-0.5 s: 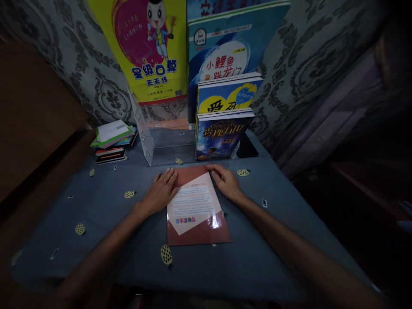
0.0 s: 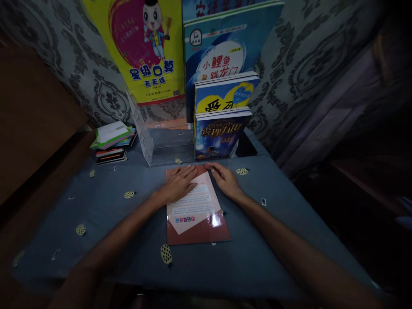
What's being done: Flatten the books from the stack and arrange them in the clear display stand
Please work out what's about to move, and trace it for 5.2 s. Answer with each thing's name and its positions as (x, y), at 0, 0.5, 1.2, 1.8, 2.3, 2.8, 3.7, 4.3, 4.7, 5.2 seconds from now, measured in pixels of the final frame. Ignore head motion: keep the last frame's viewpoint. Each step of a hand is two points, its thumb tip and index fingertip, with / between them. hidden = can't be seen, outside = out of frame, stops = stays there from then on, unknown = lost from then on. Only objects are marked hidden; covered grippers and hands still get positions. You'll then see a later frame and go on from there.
left hand: (197, 183)/(198, 171) (205, 184)/(208, 172) (204, 185)/(210, 176) (207, 192)/(212, 180) (205, 195)/(215, 191) (213, 215)/(221, 210) (215, 241)/(229, 240) (207, 220)/(217, 212) (178, 180)/(184, 173) (168, 169)/(175, 165)
right hand: (210, 169)/(203, 165) (208, 170)/(200, 165) (209, 173)/(199, 168) (209, 174)/(199, 169) (207, 175)/(199, 168) (206, 176)/(200, 168) (204, 184)/(198, 172) (209, 208)/(202, 193) (203, 221)/(196, 203) (168, 190)/(165, 176)

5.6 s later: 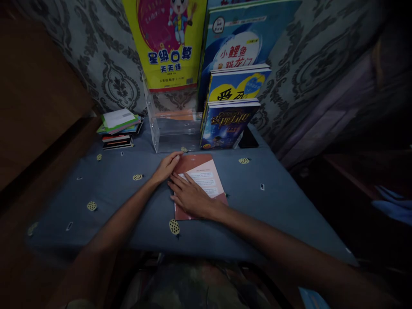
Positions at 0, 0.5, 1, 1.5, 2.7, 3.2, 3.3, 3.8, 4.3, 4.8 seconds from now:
thin picture book with reddish-brown and white cover: (198, 185) (198, 185) (198, 185) (198, 185) (202, 193) (204, 150) (202, 151) (200, 179) (200, 186) (201, 186)
left hand: (179, 155)/(184, 153) (187, 168)/(190, 160) (187, 171)/(191, 161) (187, 171)/(188, 160) (186, 161)/(192, 181) (168, 151)/(187, 149) (166, 151)/(184, 148) (175, 154)/(180, 158) (177, 164)/(179, 156) (175, 168)/(177, 152)
right hand: (169, 196)/(166, 183) (169, 211)/(166, 193) (186, 217)/(181, 198) (202, 211)/(199, 189) (231, 190)/(229, 192) (215, 160)/(213, 159) (215, 160)/(211, 159) (212, 178)/(213, 182) (217, 182)/(218, 173) (182, 173)/(171, 166)

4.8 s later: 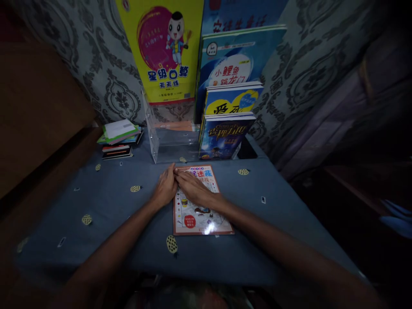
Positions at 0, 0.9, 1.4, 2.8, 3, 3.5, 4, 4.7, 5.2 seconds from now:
left hand: (174, 180)/(176, 163) (174, 178)/(178, 167) (198, 178)/(206, 172) (205, 175)/(213, 170) (205, 176)/(212, 170) (210, 190)/(206, 173) (221, 198)/(222, 178) (215, 190)/(206, 171) (208, 204)/(210, 184)
right hand: (181, 185)/(169, 177) (199, 180)/(195, 170) (213, 167)/(205, 162) (233, 242)/(219, 224) (233, 243)/(219, 225) stops

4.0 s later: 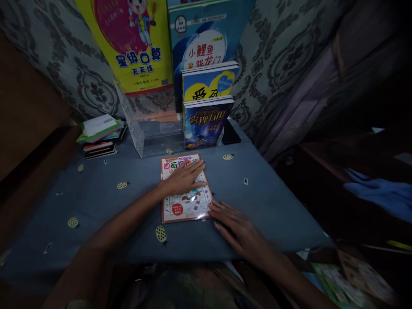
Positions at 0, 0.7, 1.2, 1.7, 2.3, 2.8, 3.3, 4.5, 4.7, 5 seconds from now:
left hand: (206, 184)/(207, 166) (201, 177)/(193, 160) (195, 191)/(196, 172) (188, 205)/(199, 192) (183, 241)/(189, 200) (202, 254)/(210, 208) (214, 239)/(220, 208) (210, 220)/(208, 208) (212, 215)/(208, 207) (212, 214)/(209, 207)
right hand: (217, 224)/(205, 211) (217, 222)/(205, 212) (217, 222)/(205, 212) (217, 221)/(204, 211) (217, 221)/(204, 212) (219, 222)/(208, 207) (226, 215)/(215, 198) (222, 215)/(211, 205) stops

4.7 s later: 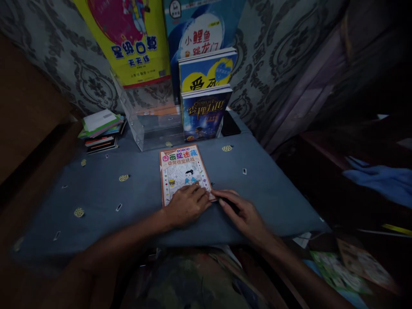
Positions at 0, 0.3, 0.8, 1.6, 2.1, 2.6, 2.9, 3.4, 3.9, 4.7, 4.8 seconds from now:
left hand: (210, 203)/(207, 196) (210, 202)/(208, 197) (202, 200)/(199, 198) (202, 177)/(197, 168) (205, 182)/(202, 172) (204, 179)/(200, 178) (206, 181)/(200, 177) (182, 168)/(179, 156) (173, 166)/(163, 159) (172, 159)/(164, 152) (172, 158)/(164, 151)
right hand: (220, 201)/(209, 192) (220, 201)/(209, 192) (208, 215)/(198, 198) (166, 229)/(160, 228) (227, 148)/(219, 151) (226, 153)/(217, 156) (223, 156)/(214, 159) (216, 173)/(213, 176) (191, 164)/(187, 155) (188, 153)/(184, 147) (188, 153)/(183, 147)

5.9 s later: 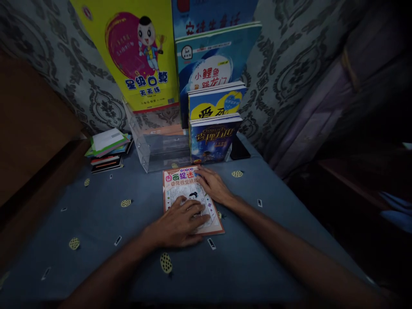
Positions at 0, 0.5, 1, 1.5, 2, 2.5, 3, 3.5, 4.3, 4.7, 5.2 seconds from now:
left hand: (203, 237)/(209, 218) (196, 210)/(198, 195) (181, 186)/(177, 172) (188, 184)/(187, 172) (198, 180)/(200, 169) (200, 181)/(203, 170) (200, 189)/(208, 183) (207, 212)/(217, 207) (208, 238)/(223, 232) (209, 234)/(208, 227) (200, 228)/(197, 225)
right hand: (197, 177)/(191, 172) (197, 179)/(191, 172) (197, 178)/(192, 170) (201, 173)/(194, 166) (203, 166)/(197, 162) (203, 166)/(197, 163) (203, 168)/(196, 165) (201, 170)/(195, 166) (198, 177)/(193, 169) (197, 194)/(192, 181) (200, 208)/(195, 193)

